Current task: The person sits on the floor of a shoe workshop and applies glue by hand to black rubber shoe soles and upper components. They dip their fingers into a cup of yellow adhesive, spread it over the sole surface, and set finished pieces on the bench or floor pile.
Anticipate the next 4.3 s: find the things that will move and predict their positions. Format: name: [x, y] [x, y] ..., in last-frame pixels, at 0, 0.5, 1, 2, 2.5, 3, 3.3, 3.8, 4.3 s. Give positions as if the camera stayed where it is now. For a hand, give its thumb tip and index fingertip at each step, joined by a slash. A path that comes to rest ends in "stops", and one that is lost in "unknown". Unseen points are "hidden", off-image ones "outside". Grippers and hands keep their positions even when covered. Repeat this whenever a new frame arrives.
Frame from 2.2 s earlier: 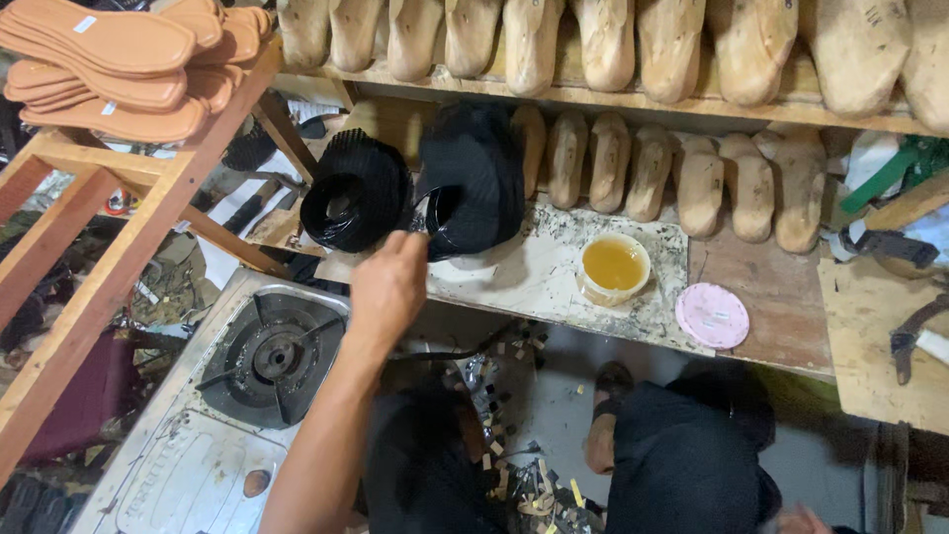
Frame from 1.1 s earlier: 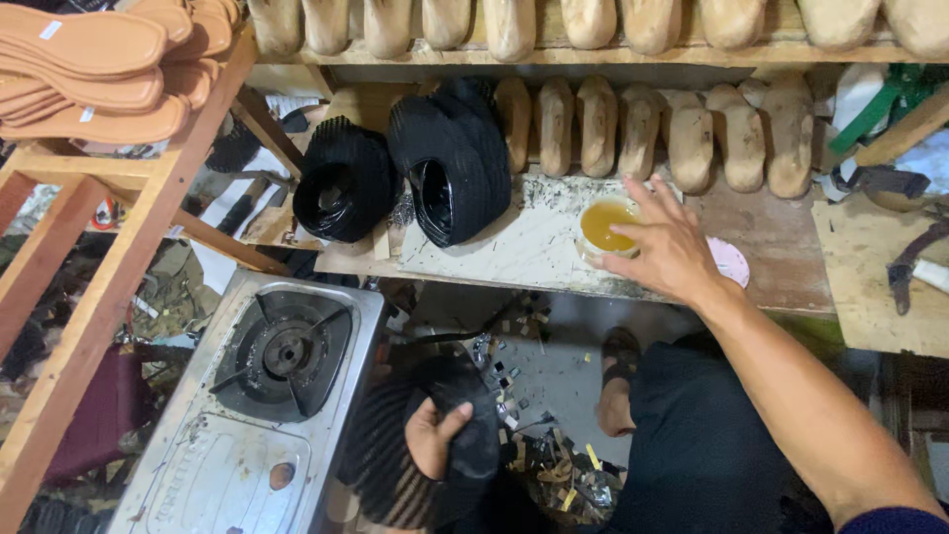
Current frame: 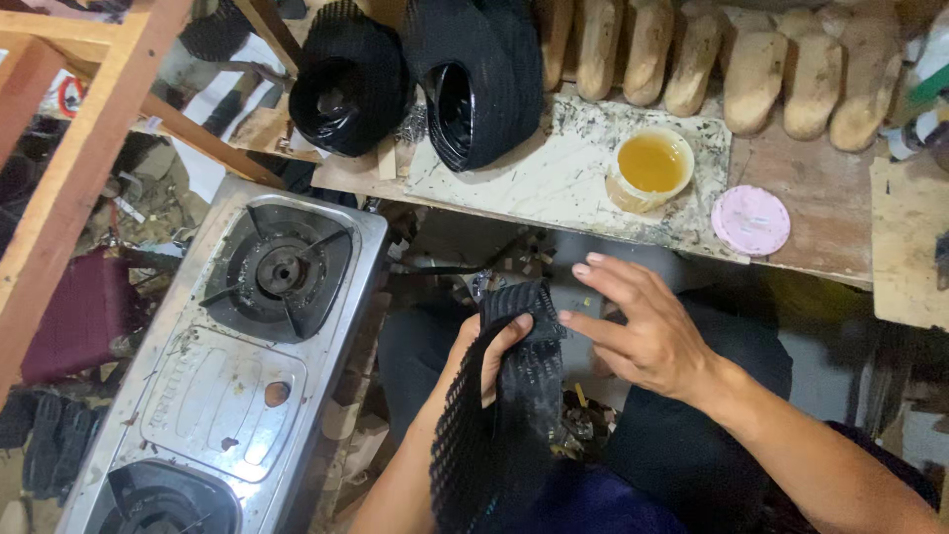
black mesh shoe upper: [501, 400] [489, 380] [405, 389] [511, 378] [465, 356] [489, 370] [502, 378] [505, 362] [494, 370]
left hand: [526, 321]/[535, 322] [500, 310]/[517, 309] [478, 323]/[490, 321] [521, 304]/[523, 281] [450, 269]/[456, 265] [490, 285]/[492, 276] [506, 290]/[518, 283] [495, 286]/[508, 277] [493, 287]/[511, 282]
right hand: [598, 344]/[563, 322] [605, 291]/[586, 276] [635, 204]/[655, 185] [587, 328]/[546, 318] [611, 198]/[633, 152] [580, 305]/[574, 274] [567, 316]/[536, 289] [582, 323]/[543, 310] [584, 246]/[585, 210]

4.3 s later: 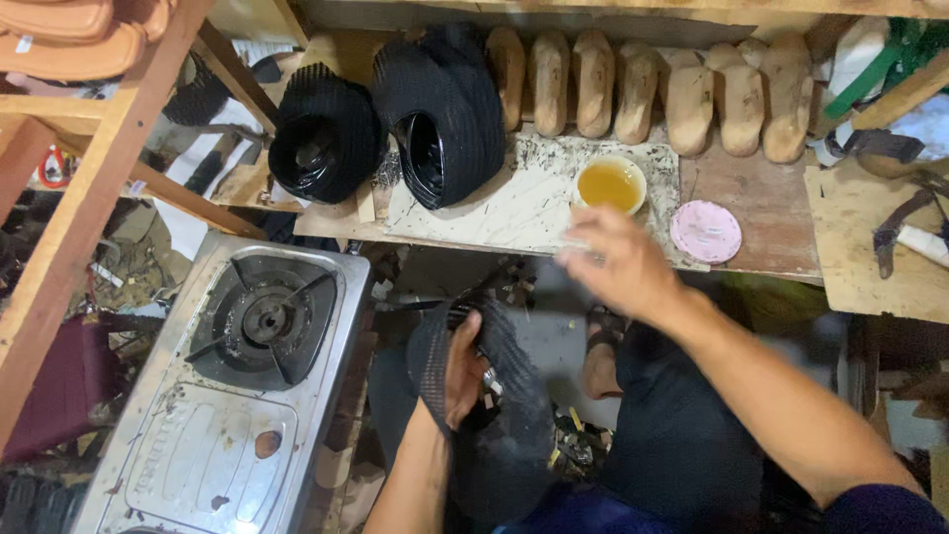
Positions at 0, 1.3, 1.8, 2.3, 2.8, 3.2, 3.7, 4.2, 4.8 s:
black mesh shoe upper: [486, 398] [490, 393] [474, 391] [468, 390] [500, 383] [488, 383] [480, 369] [472, 370] [485, 376]
left hand: [478, 315]/[495, 310] [486, 313]/[490, 298] [501, 331]/[505, 345] [497, 350]/[509, 351] [519, 348]/[531, 346] [513, 344]/[525, 344] [499, 328]/[515, 326] [496, 348]/[509, 349] [515, 353]/[530, 356]
right hand: [559, 268]/[556, 235] [570, 347]/[534, 334] [564, 286]/[558, 248] [599, 249]/[612, 248] [566, 354]/[540, 332] [576, 364]/[545, 349] [548, 369]/[535, 318] [598, 227]/[610, 192] [564, 362]/[537, 342]

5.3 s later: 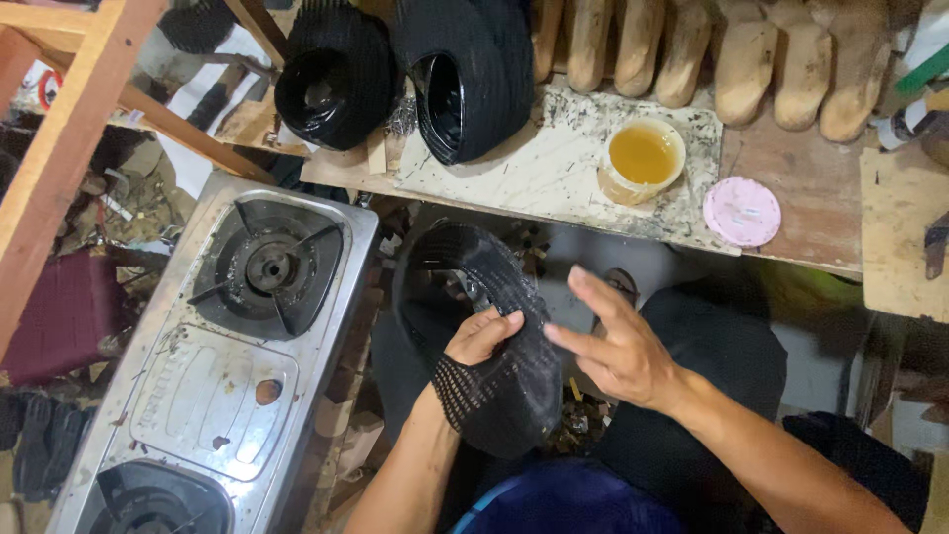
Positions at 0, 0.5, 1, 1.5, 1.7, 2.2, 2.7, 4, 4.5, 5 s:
black mesh shoe upper: [482, 338] [461, 343] [459, 369] [468, 373] [482, 387] [466, 384] [466, 383] [461, 381] [467, 394] [474, 356]
left hand: [514, 315]/[529, 319] [492, 296]/[505, 306] [503, 338]/[517, 360] [519, 353]/[539, 349] [536, 370]/[558, 348] [523, 358]/[544, 338] [519, 348]/[540, 335] [519, 345]/[534, 330] [524, 360]/[541, 347] [472, 303]/[479, 287]
right hand: [582, 345]/[552, 330] [565, 350]/[555, 302] [611, 198]/[632, 153] [589, 352]/[564, 328] [580, 350]/[546, 336] [593, 348]/[564, 340] [592, 337]/[560, 334] [584, 330]/[549, 308] [583, 331]/[540, 318] [622, 201]/[638, 155]

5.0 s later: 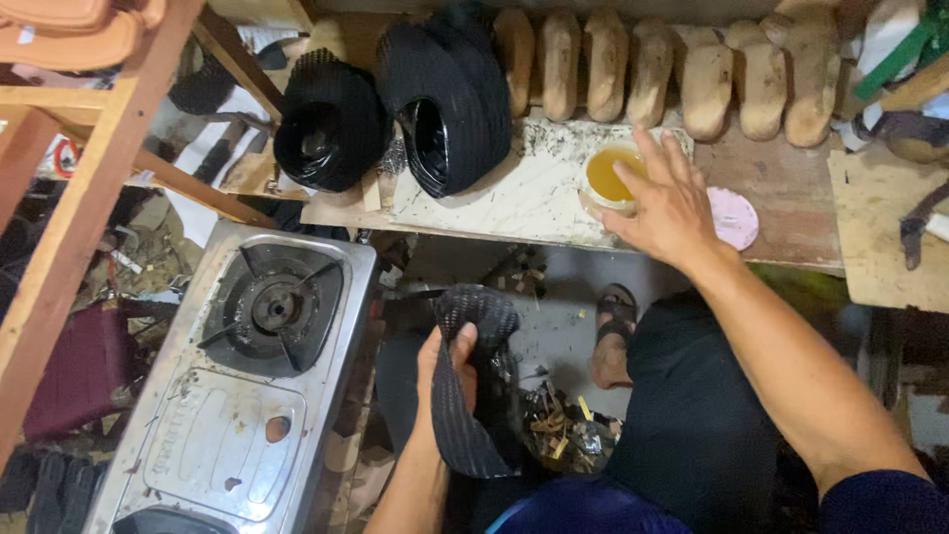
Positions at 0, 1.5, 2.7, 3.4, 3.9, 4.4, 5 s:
black mesh shoe upper: [477, 380] [504, 393] [493, 386] [502, 403] [502, 395] [481, 382] [504, 383]
left hand: [472, 327]/[478, 311] [512, 351]/[518, 323] [496, 342]/[501, 326] [519, 358]/[523, 331] [511, 352]/[518, 338] [478, 332]/[491, 326] [510, 342]/[509, 321]
right hand: [607, 218]/[618, 174] [578, 311]/[540, 294] [605, 243]/[613, 238] [573, 317]/[535, 298] [571, 322]/[538, 302] [597, 241]/[590, 213] [582, 320]/[573, 291]

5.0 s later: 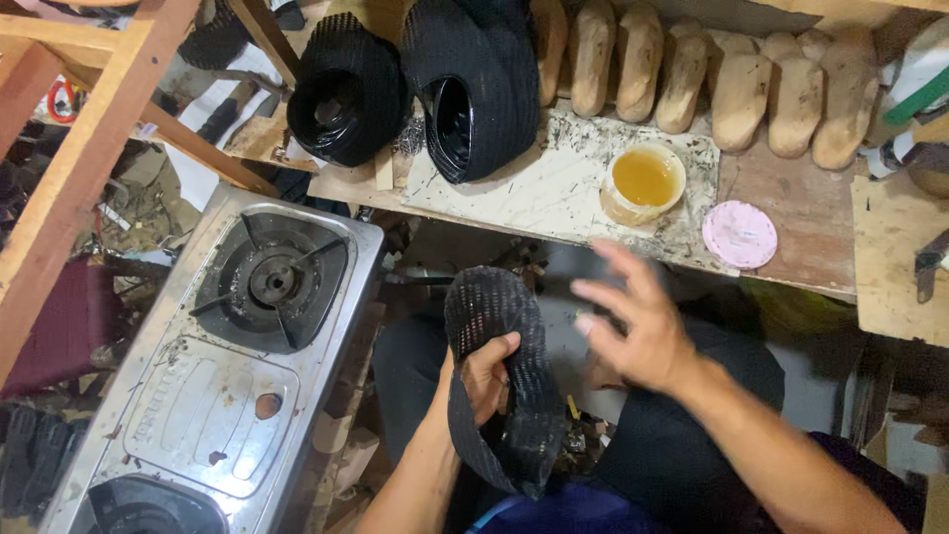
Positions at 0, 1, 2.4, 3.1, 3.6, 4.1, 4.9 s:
black mesh shoe upper: [504, 380] [515, 382] [481, 363] [506, 381] [512, 379] [493, 356] [457, 338]
left hand: [513, 339]/[515, 317] [523, 339]/[521, 329] [502, 330]/[481, 364] [534, 348]/[524, 374] [533, 342]/[539, 365] [513, 319]/[529, 331] [494, 335]/[505, 334]
right hand: [589, 323]/[584, 293] [590, 344]/[559, 331] [631, 217]/[646, 197] [576, 339]/[554, 317] [593, 345]/[563, 327] [578, 358]/[555, 331] [635, 218]/[652, 214]

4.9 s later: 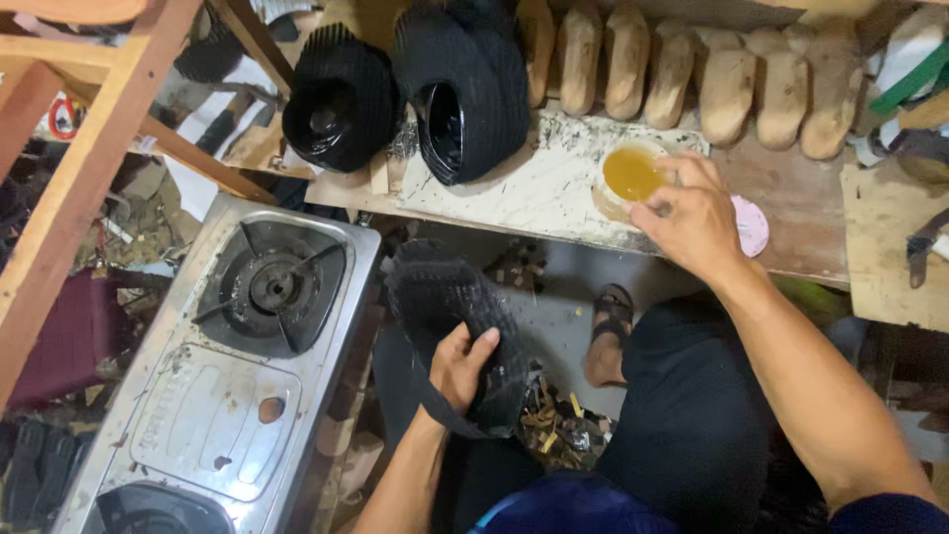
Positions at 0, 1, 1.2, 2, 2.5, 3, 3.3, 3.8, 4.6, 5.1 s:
black mesh shoe upper: [457, 338] [486, 341] [468, 332] [436, 361] [462, 350] [473, 376] [503, 376] [518, 404] [465, 377] [471, 337]
left hand: [493, 334]/[504, 332] [514, 330]/[529, 329] [502, 316]/[511, 321] [486, 337]/[484, 353] [504, 329]/[517, 331] [510, 333]/[516, 322] [524, 329]/[531, 315] [522, 344]/[524, 346] [493, 328]/[505, 331] [512, 330]/[522, 320]
right hand: [628, 214]/[644, 209] [578, 347]/[545, 332] [567, 348]/[546, 325] [615, 218]/[631, 179] [561, 366]/[538, 333] [576, 362]/[550, 345] [554, 366]/[553, 304] [574, 363]/[543, 345] [631, 214]/[641, 199] [578, 371]/[537, 352]

